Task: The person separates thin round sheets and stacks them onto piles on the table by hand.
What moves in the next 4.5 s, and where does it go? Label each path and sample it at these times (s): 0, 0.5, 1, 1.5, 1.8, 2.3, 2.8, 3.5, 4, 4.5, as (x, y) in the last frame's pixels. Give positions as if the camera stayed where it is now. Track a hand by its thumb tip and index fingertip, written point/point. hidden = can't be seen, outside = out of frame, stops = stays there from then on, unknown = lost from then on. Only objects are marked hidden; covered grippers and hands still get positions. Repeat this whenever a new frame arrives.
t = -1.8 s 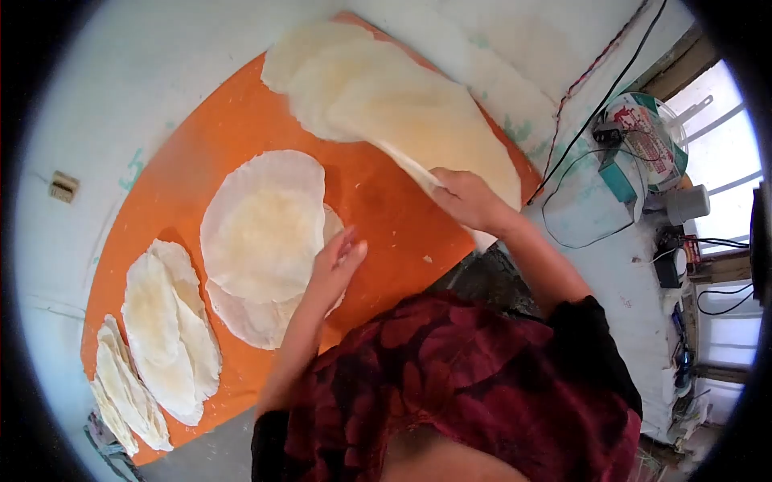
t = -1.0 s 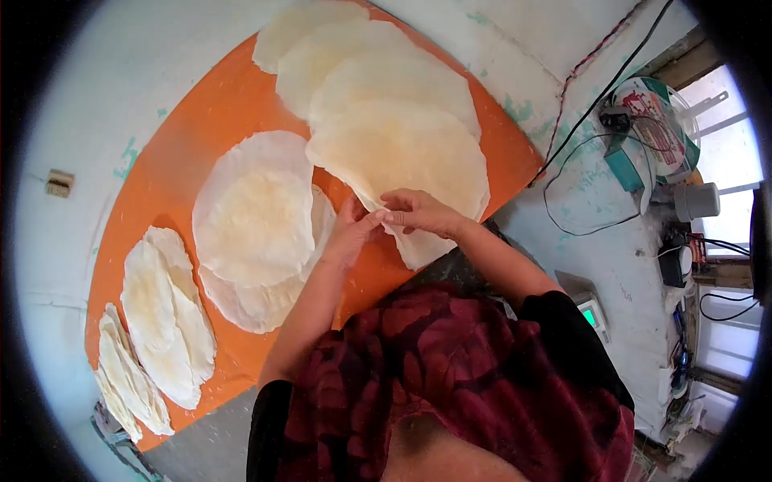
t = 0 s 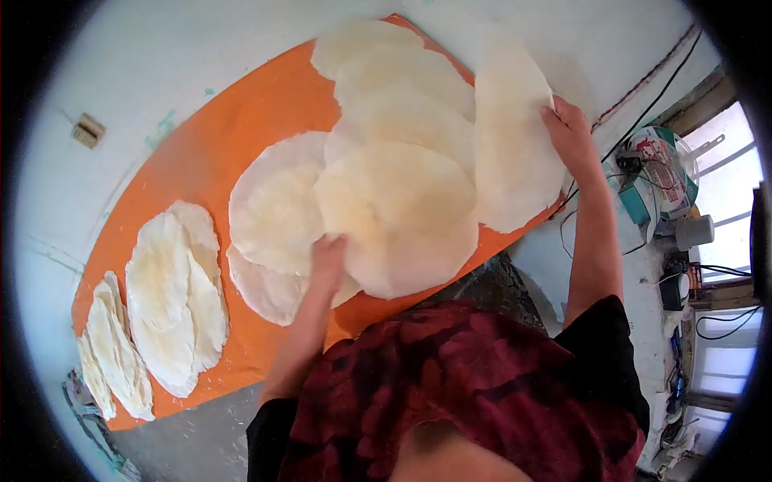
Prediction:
thin round pale sheet: (396, 219) (388, 244) (337, 222) (270, 244) (270, 247) hidden hidden hidden hidden hidden
thin round pale sheet: (516, 139) (364, 135) (330, 121) (197, 215) (234, 267) (234, 267) (234, 267) hidden hidden hidden
thin round pale sheet: (401, 130) (401, 130) (401, 130) (401, 130) (401, 130) (414, 157) (395, 87) (327, 186) stops
thin round pale sheet: hidden hidden hidden hidden hidden hidden (435, 139) (435, 139) (443, 133) (390, 60)
left hand: (349, 235)/(352, 232) (341, 267)/(347, 263) (255, 263)/(259, 256) (246, 294)/(250, 288) (249, 311)/(238, 305) (314, 280)/(310, 259) (340, 313)/(333, 293) (338, 252)/(319, 232) (349, 238)/(324, 217) (344, 241)/(318, 222)
right hand: (546, 109)/(539, 108) (443, 101)/(445, 101) (437, 81)/(438, 77) (318, 213)/(302, 201) (393, 234)/(385, 207) (427, 209)/(423, 196) (407, 43)/(409, 40) (497, 160)/(503, 153) (494, 116)/(491, 117) outside

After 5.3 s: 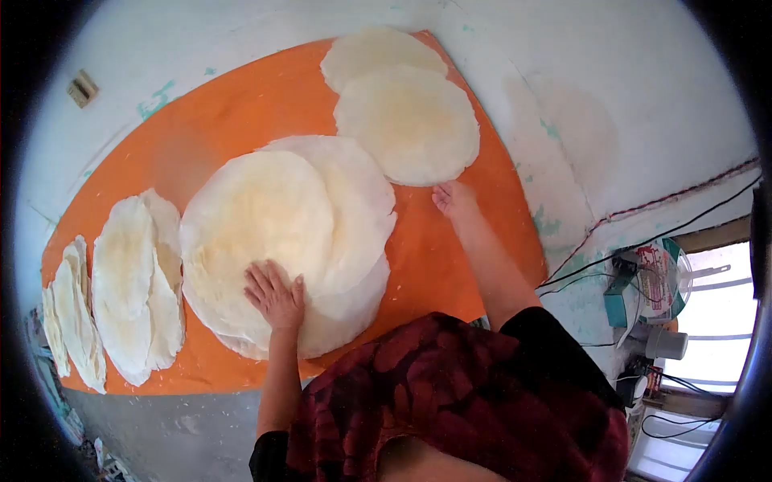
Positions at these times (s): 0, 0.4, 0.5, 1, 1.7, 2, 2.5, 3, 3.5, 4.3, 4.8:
thin round pale sheet: (407, 125) (404, 109) (394, 93) (331, 195) (319, 244) (322, 240) (322, 225) (350, 217) (345, 110) (301, 224) (301, 224)
thin round pale sheet: hidden hidden hidden hidden (307, 261) (305, 261) (296, 256) (291, 278) (303, 275) hidden hidden
left hand: (296, 278)/(264, 262) (298, 276)/(267, 260) (298, 278)/(268, 260) (260, 280)/(280, 265) (310, 285)/(308, 261) (322, 286)/(309, 260) (326, 285)/(325, 271) (289, 302)/(291, 295) (250, 320)/(250, 314) (320, 253)/(297, 231) (323, 249)/(297, 228)
right hand: (446, 176)/(443, 178) (431, 121)/(432, 121) (421, 84)/(426, 81) (424, 195)/(420, 182) (335, 296)/(332, 270) (336, 295)/(334, 282) (330, 301)/(321, 270) (374, 215)/(374, 212) (282, 168)/(268, 148) (404, 125)/(398, 127) (404, 78)/(403, 85)

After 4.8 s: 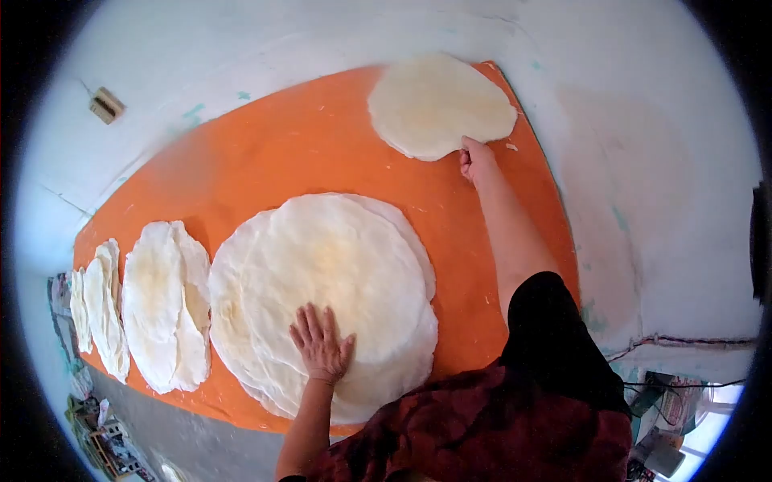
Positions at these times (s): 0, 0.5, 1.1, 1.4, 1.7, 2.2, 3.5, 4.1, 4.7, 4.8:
thin round pale sheet: (440, 106) (305, 209) (309, 396) (308, 400) (336, 391) (297, 354) (278, 325) (283, 336) (142, 304) (137, 307)
thin round pale sheet: hidden hidden (261, 403) (275, 401) (286, 397) (292, 362) (346, 377) hidden hidden hidden
left hand: (351, 335)/(325, 309) (267, 350)/(278, 323) (243, 411)/(261, 395) (263, 424)/(277, 408) (262, 408)/(269, 399) (241, 375)/(248, 369) (276, 391)/(288, 378) (282, 410)/(300, 416) (165, 398)/(171, 393) (163, 393)/(170, 389)
right hand: (464, 131)/(462, 139) (378, 214)/(370, 198) (276, 441)/(274, 396) (278, 436)/(278, 395) (314, 395)/(317, 386) (218, 459)/(241, 405) (459, 332)/(465, 325) (352, 350)/(354, 335) (174, 321)/(178, 326) (169, 323)/(171, 327)

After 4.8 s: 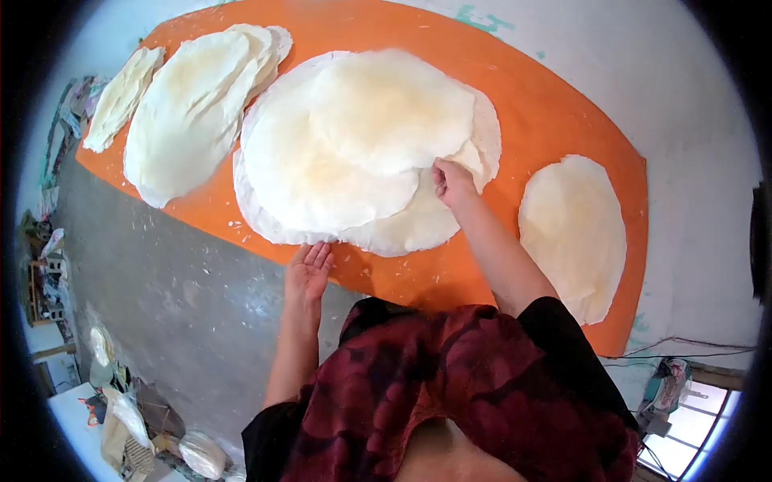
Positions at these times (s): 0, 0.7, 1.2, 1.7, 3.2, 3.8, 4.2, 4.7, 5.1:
thin round pale sheet: (392, 111) (370, 126) hidden hidden hidden hidden hidden hidden hidden
stack of thin round sheets: (362, 154) (359, 151) (358, 141) (349, 136) (579, 194) (607, 231) (587, 241) (584, 244) (591, 251)
thin round pale sheet: (572, 237) (572, 237) (572, 237) (572, 237) (572, 237) (572, 237) (572, 237) (614, 275) (630, 275)
left hand: (301, 243)/(311, 242) (306, 213)/(317, 213) (302, 190)/(314, 183) (314, 144)/(319, 139) (635, 251)/(653, 205) (601, 233)/(605, 232) (549, 240)/(547, 239) (529, 241)/(523, 237) (538, 249)/(534, 243)
right hand: (434, 160)/(436, 166) (392, 230)/(394, 198) (390, 203)/(379, 178) (385, 108)/(393, 109) (594, 230)/(578, 215) (621, 235)/(630, 223) (588, 263)/(601, 253) (619, 302)/(617, 304) (638, 295)/(636, 295)

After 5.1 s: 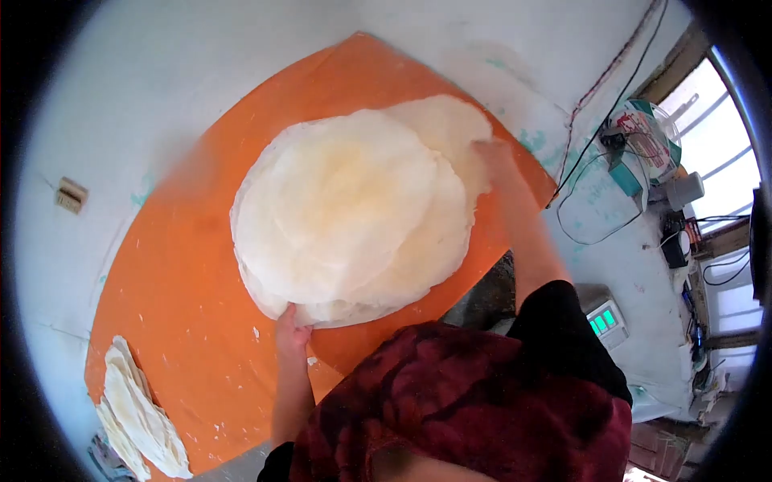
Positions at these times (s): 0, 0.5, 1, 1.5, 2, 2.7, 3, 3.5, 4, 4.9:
stack of thin round sheets: (350, 217) (335, 225) (329, 238) (322, 240) (307, 225) (319, 248) (335, 252) (277, 264) outside outside
stack of thin round sheets: (356, 235) (356, 235) (356, 235) (348, 234) (342, 233) (344, 250) (357, 250) (309, 242) (174, 470) outside
thin round pale sheet: (440, 145) (423, 46) (345, 190) (317, 217) (314, 203) (330, 227) (333, 230) hidden hidden hidden
left hand: (292, 305)/(295, 297) (290, 301)/(295, 294) (296, 323)/(303, 320) (302, 309)/(310, 311) (299, 310)/(300, 306) (269, 270)/(282, 250) (277, 266)/(285, 252) (208, 286)/(213, 262) unknown
right hand: (472, 146)/(475, 144) (453, 15)/(457, 8) (393, 229)/(394, 232) (354, 325)/(332, 296) (343, 272)/(339, 264) (371, 323)/(355, 307) (335, 220)/(336, 198) unknown

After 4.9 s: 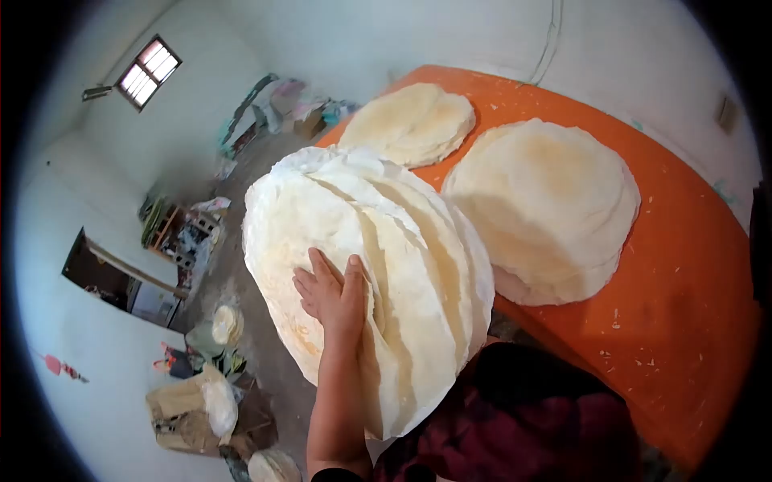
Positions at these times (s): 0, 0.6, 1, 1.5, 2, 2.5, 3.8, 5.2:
stack of thin round sheets: (368, 283) (441, 132) (424, 59) (389, 123) (399, 127) (405, 132) stops
stack of thin round sheets: (368, 289) (448, 144) (430, 65) (393, 133) (401, 137) (406, 142) stops
thin round pale sheet: hidden hidden hidden (384, 102) (398, 106) (405, 110) (405, 110) hidden
thin round pale sheet: (549, 187) (549, 187) (549, 187) (549, 187) (549, 187) (549, 187) (548, 203) (399, 120)
left hand: (352, 259)/(313, 252) (454, 105)/(427, 69) (379, 30)/(393, 15) (333, 137)/(346, 135) (385, 122)/(381, 109) (391, 129)/(387, 114) (478, 167)/(473, 174) (370, 123)/(378, 126)

